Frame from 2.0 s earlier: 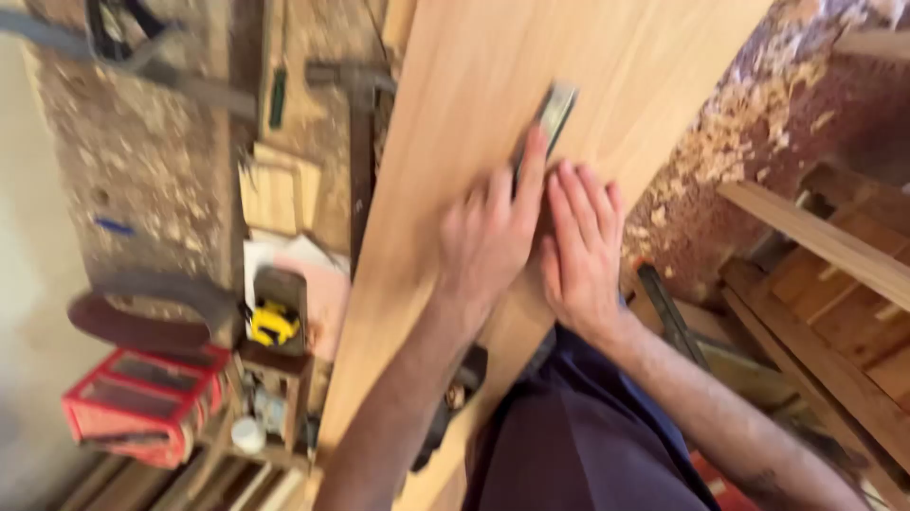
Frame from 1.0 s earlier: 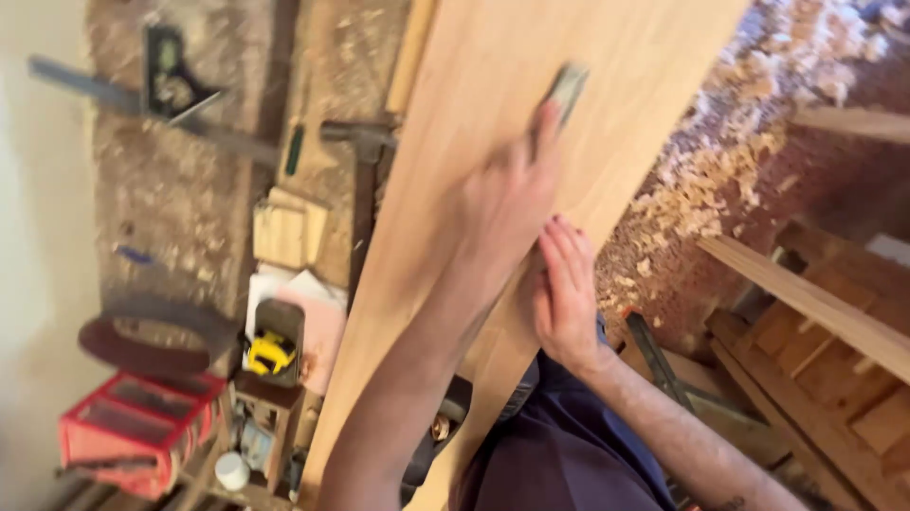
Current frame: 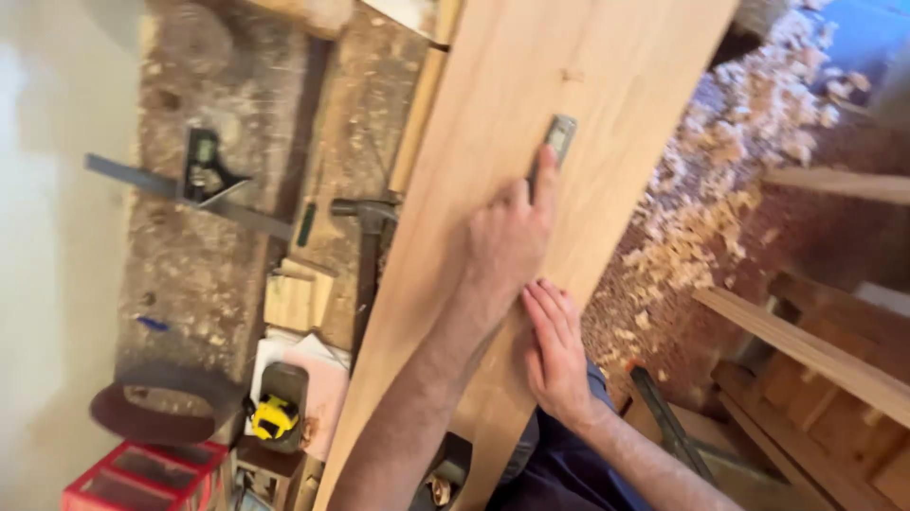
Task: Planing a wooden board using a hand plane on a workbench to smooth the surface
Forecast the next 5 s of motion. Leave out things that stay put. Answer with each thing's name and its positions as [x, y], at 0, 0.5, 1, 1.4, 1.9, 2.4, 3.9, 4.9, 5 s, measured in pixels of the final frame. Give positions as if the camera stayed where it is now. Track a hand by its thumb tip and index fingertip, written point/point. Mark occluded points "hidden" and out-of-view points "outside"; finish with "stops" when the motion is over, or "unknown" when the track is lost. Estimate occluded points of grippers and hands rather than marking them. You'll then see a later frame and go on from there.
flat steel chisel blade: [552, 153] [582, 71] [580, 59] [588, 32] [588, 4] [584, 1] outside [447, 369] [455, 354]
left hand: [537, 200]/[544, 151] [573, 124]/[577, 69] [579, 113]/[574, 59] [586, 84]/[580, 28] [586, 55]/outside [576, 39]/outside outside [440, 402]/[450, 368] [450, 386]/[459, 353]
right hand: [540, 335]/[525, 295] [535, 337]/[524, 290] [538, 335]/[523, 294] [535, 336]/[523, 293] [533, 333]/[520, 296] [518, 354]/[505, 314] [428, 505]/[414, 466] [471, 499]/[451, 467] [470, 493]/[451, 466]

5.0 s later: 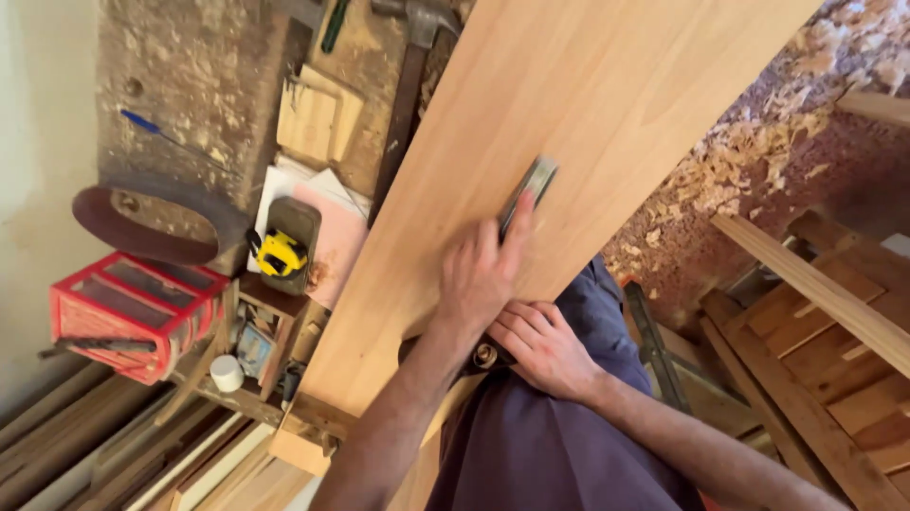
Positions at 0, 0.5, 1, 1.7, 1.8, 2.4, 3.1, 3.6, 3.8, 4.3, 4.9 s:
flat steel chisel blade: [526, 197] [532, 199] [556, 158] [595, 103] [573, 134] [655, 7] [588, 140] [326, 471] outside outside outside
small dark hand plane: [469, 355] [469, 355] [469, 355] [469, 355] [469, 355] [469, 355] [469, 355] [485, 341] [473, 346] stops
left hand: [512, 235]/[532, 197] [520, 237]/[533, 199] [546, 200]/[559, 158] [570, 150]/[591, 104] [553, 179]/[570, 134] [624, 83]/[657, 4] [571, 182]/[587, 132] [355, 497]/[319, 476] outside outside outside
right hand: [500, 355]/[486, 325] [498, 362]/[492, 331] [487, 376]/[484, 335] [495, 372]/[487, 330] [504, 391]/[487, 332] [503, 364]/[489, 330] [501, 389]/[493, 347] [475, 411]/[449, 374] [465, 411]/[442, 391] outside [409, 456]/[383, 436]

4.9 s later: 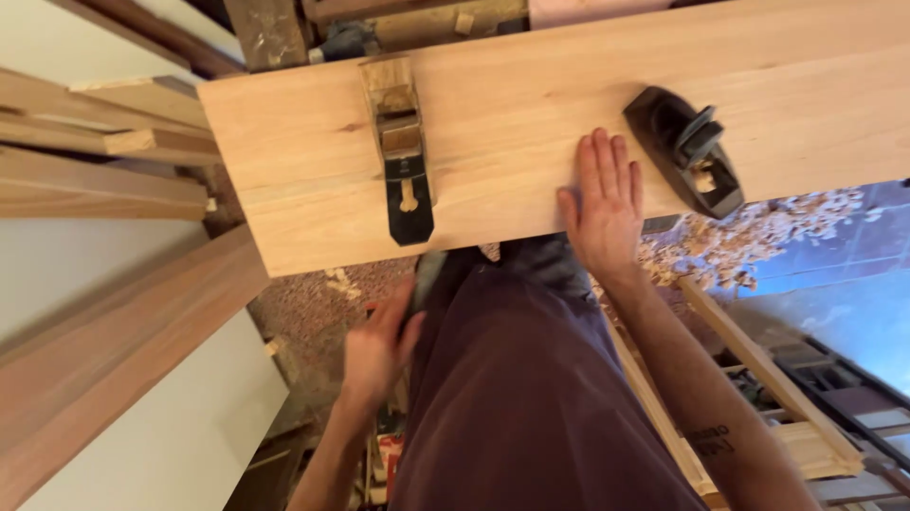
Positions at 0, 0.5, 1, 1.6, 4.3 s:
flat steel chisel blade: [424, 284] [388, 279] [266, 238] [235, 223] [169, 168]
left hand: [426, 315]/[414, 281] [393, 310]/[380, 275] [286, 264]/[249, 243] [237, 255]/[218, 238] [160, 178]/[160, 163]
right hand: [558, 191]/[585, 140] [480, 226]/[474, 177] [458, 232]/[443, 180] [435, 233]/[418, 177] unknown

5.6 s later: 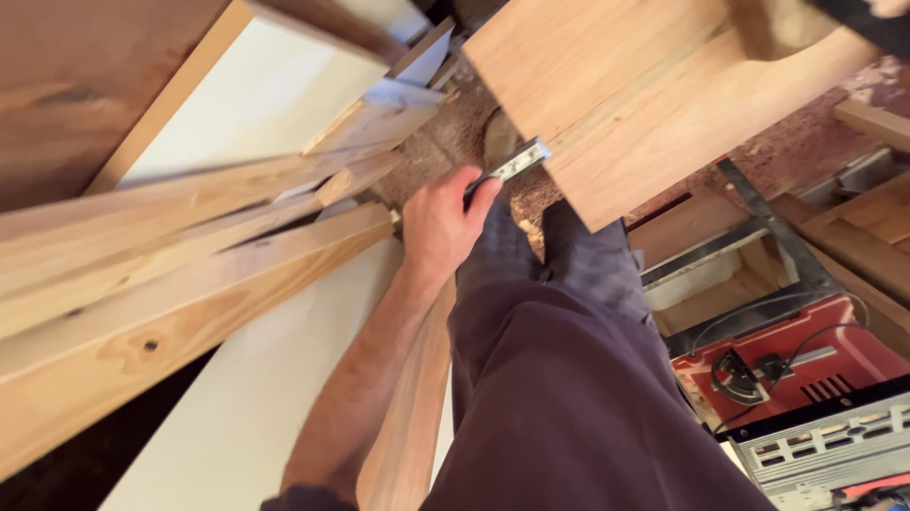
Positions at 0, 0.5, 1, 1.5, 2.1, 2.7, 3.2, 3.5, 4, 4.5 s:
flat steel chisel blade: [509, 169] [542, 128] [507, 178] [434, 243] [534, 107] outside outside outside stops
left hand: [497, 185]/[479, 184] [522, 146]/[507, 147] [496, 209]/[484, 218] [429, 294]/[428, 298] [669, 225]/[669, 190] unknown

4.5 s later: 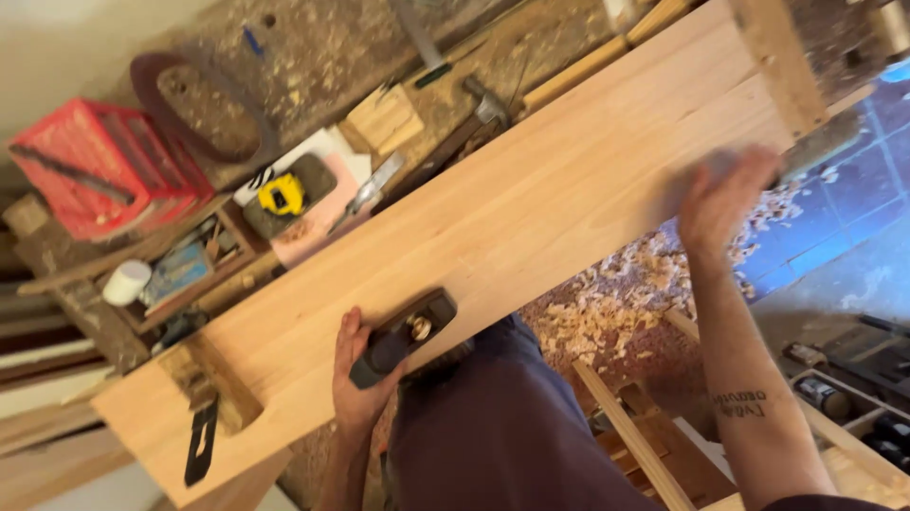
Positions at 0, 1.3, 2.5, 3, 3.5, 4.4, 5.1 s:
small dark hand plane: [404, 336] [518, 241] [585, 130] [640, 64] [648, 76] [570, 254] [297, 310]
left hand: [405, 357]/[373, 325] [538, 233]/[533, 182] [631, 108]/[639, 53] [676, 46]/outside [681, 46]/outside [620, 211]/[625, 155] unknown
right hand: [701, 172]/[752, 153] [561, 178]/[546, 185] [667, 27]/[651, 41] [678, 17]/[660, 30] [691, 21]/[682, 27] [642, 163]/[624, 156] outside

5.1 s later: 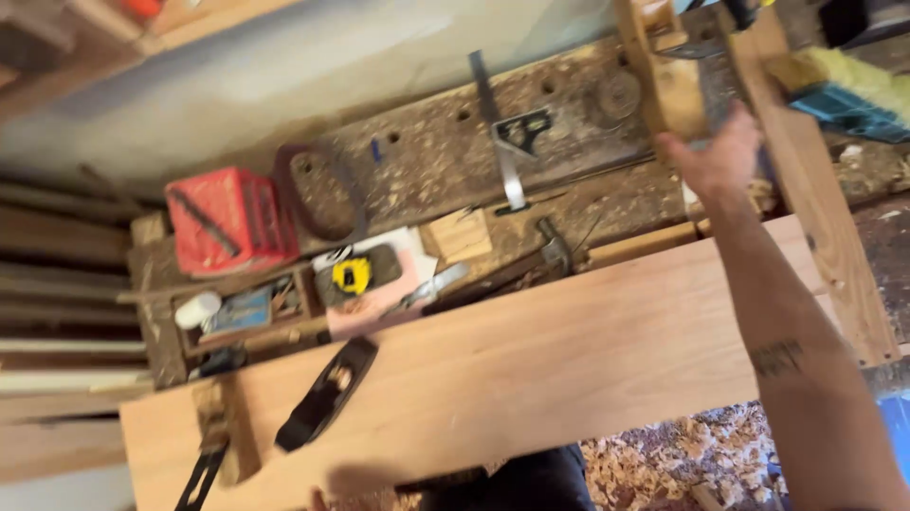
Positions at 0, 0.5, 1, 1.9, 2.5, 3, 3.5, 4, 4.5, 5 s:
long light wooden hand plane: [660, 50] [681, 206] [535, 425] [664, 349] [743, 311] [841, 260] [897, 252] [777, 302] [730, 343] [719, 327]
right hand: [664, 141]/[737, 107] [644, 287]/[688, 282] [478, 503]/[504, 479] [685, 323]/[721, 307] [770, 271]/[796, 265] [882, 212]/[887, 224] outside [785, 257]/[814, 248] [725, 313]/[747, 306] [724, 285]/[747, 278]

